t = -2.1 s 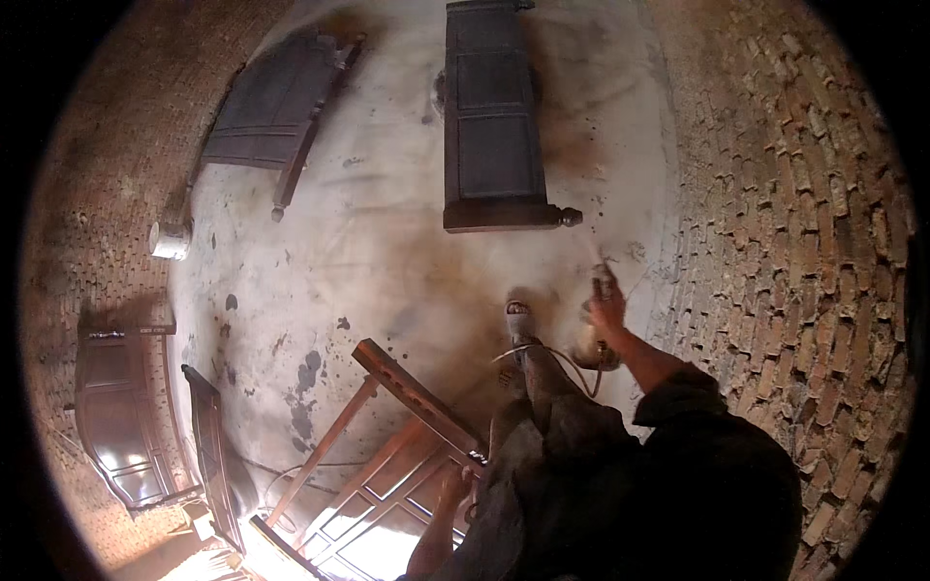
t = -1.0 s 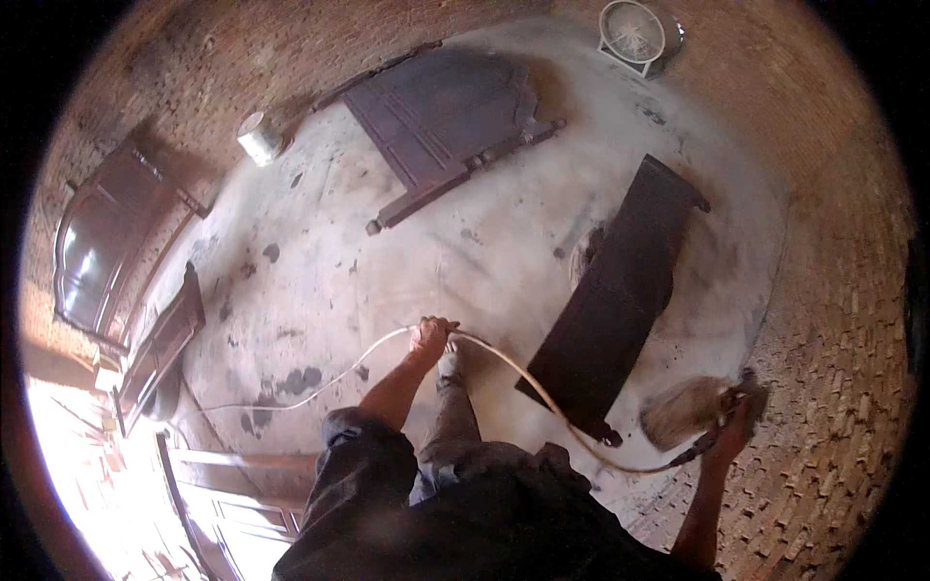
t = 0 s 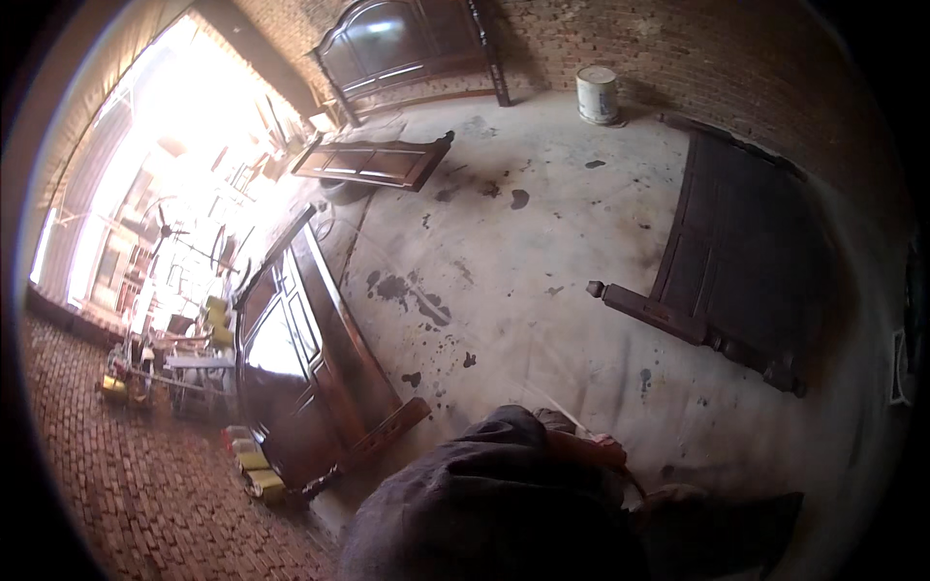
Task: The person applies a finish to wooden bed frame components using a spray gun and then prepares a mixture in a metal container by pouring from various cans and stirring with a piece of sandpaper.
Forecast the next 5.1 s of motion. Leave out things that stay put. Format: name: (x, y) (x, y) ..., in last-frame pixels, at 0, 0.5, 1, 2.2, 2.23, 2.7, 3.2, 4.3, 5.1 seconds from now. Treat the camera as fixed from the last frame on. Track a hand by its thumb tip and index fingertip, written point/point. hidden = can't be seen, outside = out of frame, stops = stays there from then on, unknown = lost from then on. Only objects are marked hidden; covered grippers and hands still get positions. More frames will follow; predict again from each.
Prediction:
spray gun with plastic-wrapped cup: outside outside outside outside outside (748, 547) (726, 568) (698, 553) (673, 555)
thin air hose: (564, 411) (610, 579) (639, 553) (666, 530) (665, 531) (659, 514) (655, 511) (625, 483) (610, 474)
left hand: (618, 469)/(611, 465) (609, 443)/(609, 444) (615, 461)/(612, 459) (634, 479)/(630, 474) (634, 479)/(630, 473) (635, 475)/(631, 467) (627, 457)/(623, 447) (616, 408)/(609, 398) (602, 395)/(601, 387)
right hand: (758, 503)/(764, 502) outside outside outside outside (759, 551)/(759, 550) (737, 572)/(739, 580) (703, 557)/(706, 560) (680, 563)/(683, 564)

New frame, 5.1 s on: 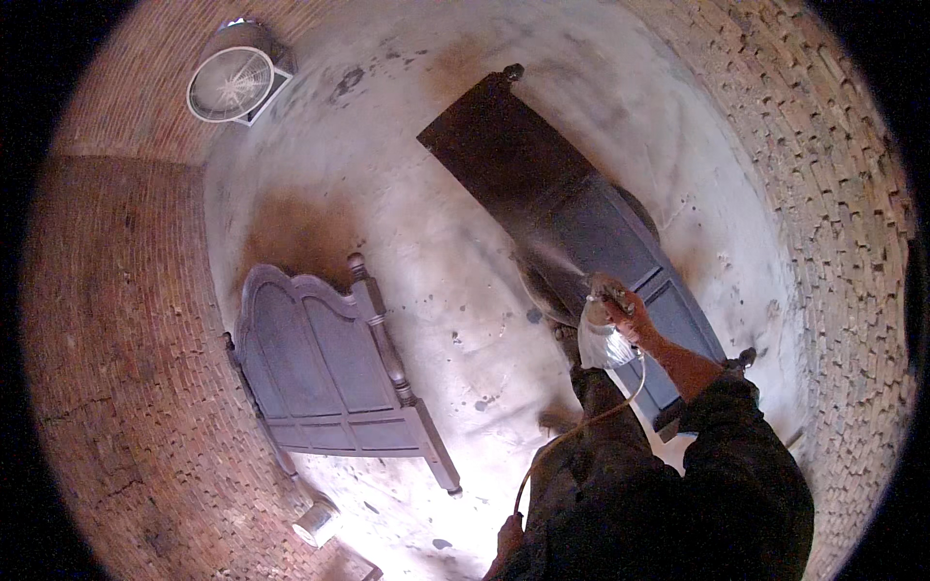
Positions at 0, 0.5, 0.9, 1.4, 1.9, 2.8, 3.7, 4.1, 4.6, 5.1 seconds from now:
spray gun with plastic-wrapped cup: (603, 321) (635, 320) (623, 364) (646, 388) (677, 385) (697, 435) (687, 475) (722, 474) (707, 501) (700, 517)
thin air hose: (581, 426) (577, 435) (579, 461) (587, 469) (595, 468) (615, 492) (611, 515) (620, 508) (621, 522) (622, 530)
left hand: (524, 519)/(520, 517) (520, 521)/(524, 522) (525, 540)/(522, 535) (532, 534)/(531, 534) (538, 537)/(537, 539) (559, 552)/(556, 550) (554, 559)/(547, 556) (553, 556)/(546, 554) (556, 552)/(551, 550) (564, 559)/(558, 554)
right hand: (604, 300)/(602, 284) (634, 290)/(636, 273) (621, 345)/(622, 329) (648, 368)/(652, 354) (687, 362)/(690, 352) (699, 417)/(709, 398) (691, 465)/(692, 455) (732, 460)/(738, 445) (710, 494)/(713, 478) (702, 500)/(707, 486)

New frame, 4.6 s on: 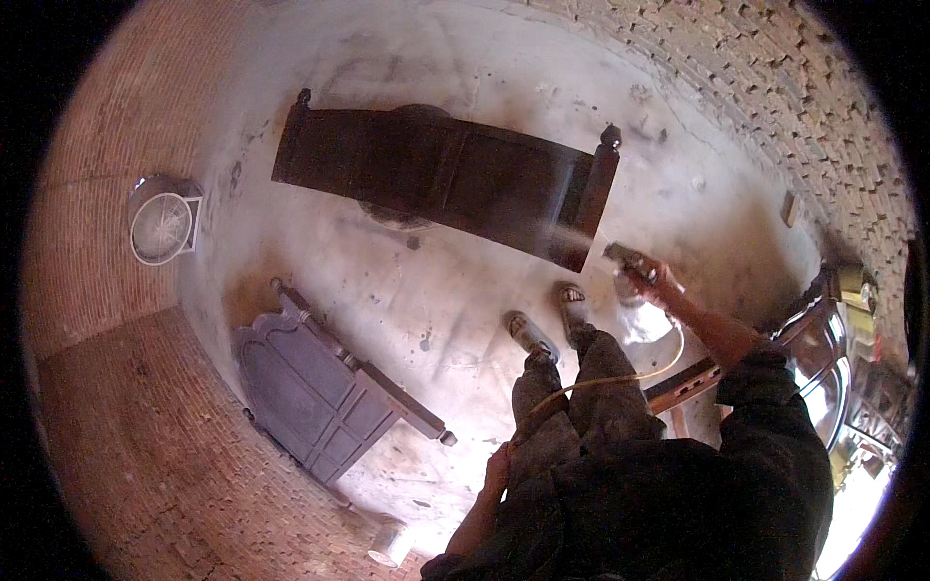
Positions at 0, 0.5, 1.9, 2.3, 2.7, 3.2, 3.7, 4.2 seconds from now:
spray gun with plastic-wrapped cup: (636, 290) (641, 315) (407, 353) (430, 413) (364, 342) (292, 280) (366, 378) (373, 396)
thin air hose: (584, 383) (582, 389) (502, 403) (518, 426) (461, 373) (412, 329) (465, 377) (459, 380)
left hand: (515, 445)/(518, 447) (517, 446)/(518, 446) (535, 457)/(531, 447) (552, 477)/(551, 470) (507, 447)/(504, 443) (468, 403)/(465, 395) (509, 433)/(514, 430) (501, 435)/(504, 433)
right hand: (626, 277)/(621, 259) (621, 290)/(616, 271) (390, 357)/(381, 346) (424, 417)/(415, 418) (352, 344)/(345, 333) (270, 286)/(270, 277) (357, 384)/(352, 386) (366, 404)/(357, 405)

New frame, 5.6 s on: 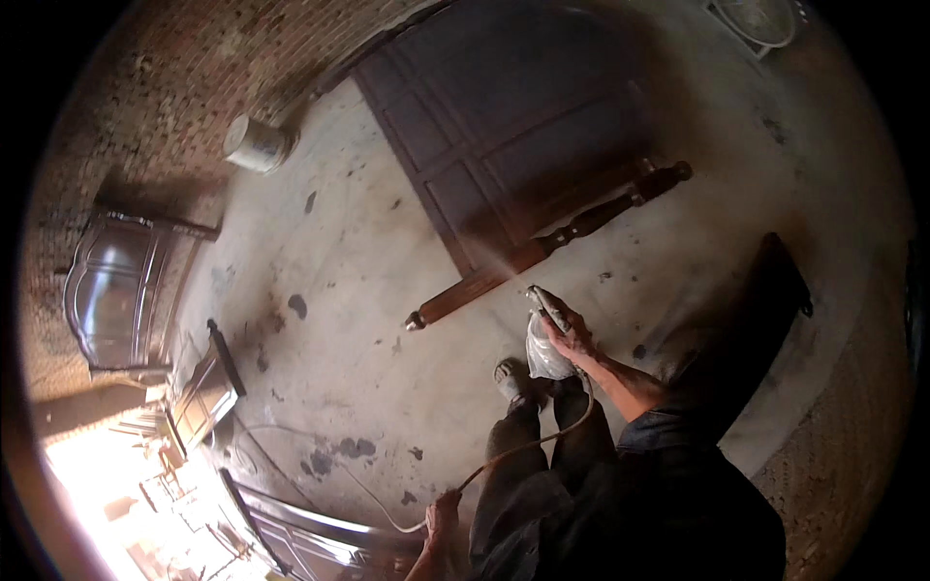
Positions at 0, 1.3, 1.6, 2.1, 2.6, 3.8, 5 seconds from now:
spray gun with plastic-wrapped cup: (546, 337) (543, 314) (617, 274) (660, 224) (531, 280) (575, 232) (621, 152)
thin air hose: (520, 449) (514, 427) (550, 407) (574, 372) (511, 402) (541, 366) (561, 303)
left hand: (461, 495)/(460, 492) (453, 481)/(452, 477) (478, 461)/(477, 458) (496, 448)/(498, 441) (452, 466)/(450, 465) (474, 433)/(473, 431) (484, 379)/(482, 374)
right hand: (544, 317)/(547, 297) (538, 295)/(536, 275) (619, 257)/(629, 249) (666, 196)/(672, 186) (527, 262)/(530, 251) (576, 213)/(591, 211) (625, 128)/(635, 129)

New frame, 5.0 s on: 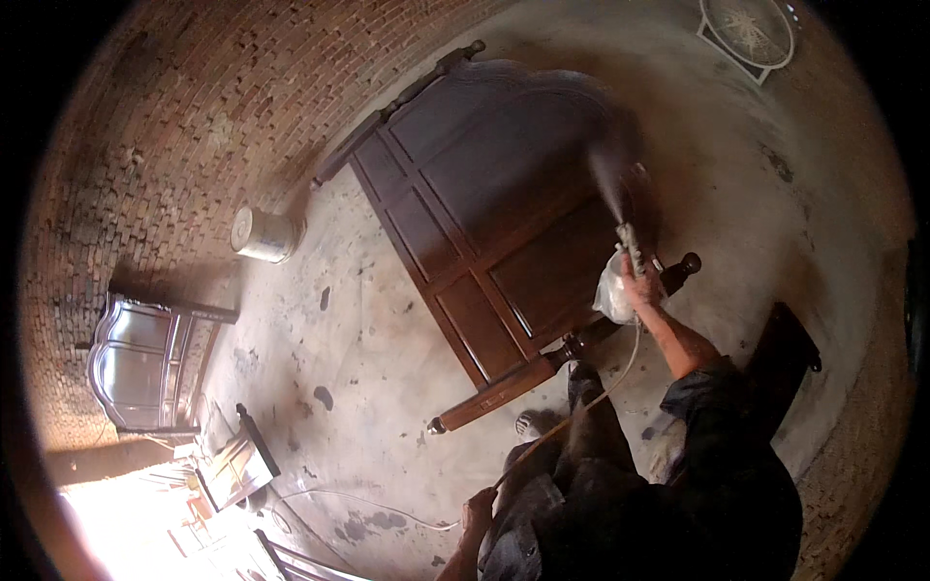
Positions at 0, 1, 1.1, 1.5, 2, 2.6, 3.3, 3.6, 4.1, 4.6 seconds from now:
spray gun with plastic-wrapped cup: (619, 280) (604, 257) (624, 238) (606, 247) (499, 299) (626, 178) (488, 255) (482, 241) (591, 149) (487, 225)
thin air hose: (564, 423) (569, 411) (581, 395) (571, 405) (550, 445) (593, 339) (547, 407) (552, 392) (584, 308) (550, 371)
left hand: (496, 496)/(495, 489) (496, 497)/(500, 488) (505, 484)/(507, 477) (510, 483)/(510, 477) (505, 530)/(508, 523) (519, 433)/(518, 431) (514, 496)/(515, 493) (512, 481)/(513, 477) (520, 405)/(520, 403) (518, 475)/(519, 470)
right hand: (623, 255)/(634, 248) (607, 234)/(615, 225) (630, 208)/(639, 199) (603, 222)/(615, 219) (492, 284)/(496, 273) (621, 155)/(632, 159) (479, 236)/(488, 229) (472, 223)/(477, 208) (586, 122)/(592, 113) (480, 204)/(482, 190)

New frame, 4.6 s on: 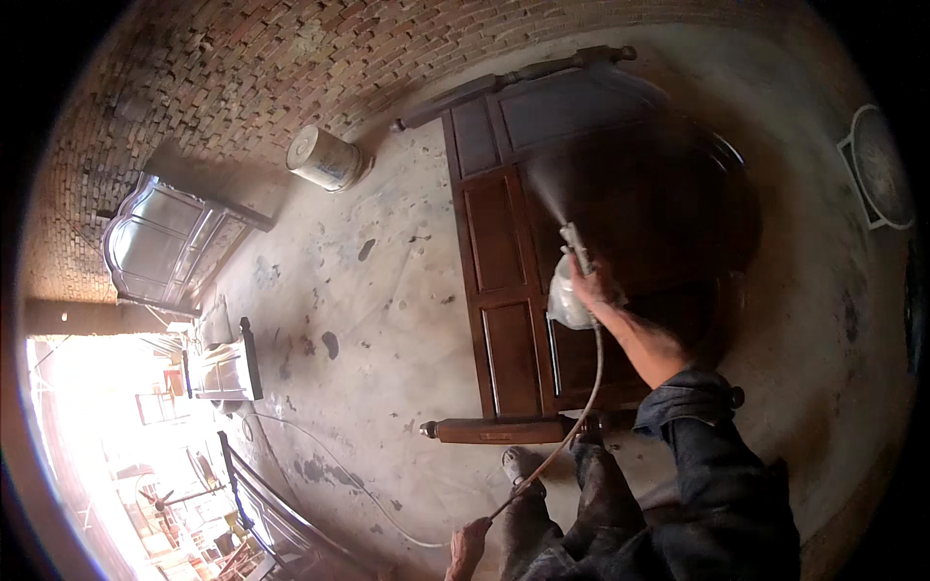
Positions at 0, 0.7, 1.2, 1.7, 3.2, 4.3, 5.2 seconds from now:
spray gun with plastic-wrapped cup: (570, 282) (551, 398) (634, 452) (590, 457) (581, 169) (529, 173) (470, 199)
thin air hose: (559, 446) (539, 531) (444, 517) (393, 492) (458, 283) (450, 304) (409, 293)
left hand: (487, 528)/(489, 522) (474, 558)/(475, 553) (381, 541)/(384, 536) (327, 498)/(333, 494) (344, 305)/(353, 308) (339, 317)/(343, 318) (320, 317)/(323, 315)
right hand: (572, 256)/(581, 239) (541, 368)/(533, 351) (673, 443)/(683, 429) (634, 461)/(652, 439) (601, 140)/(618, 133) (536, 155)/(552, 154) (478, 185)/(492, 182)

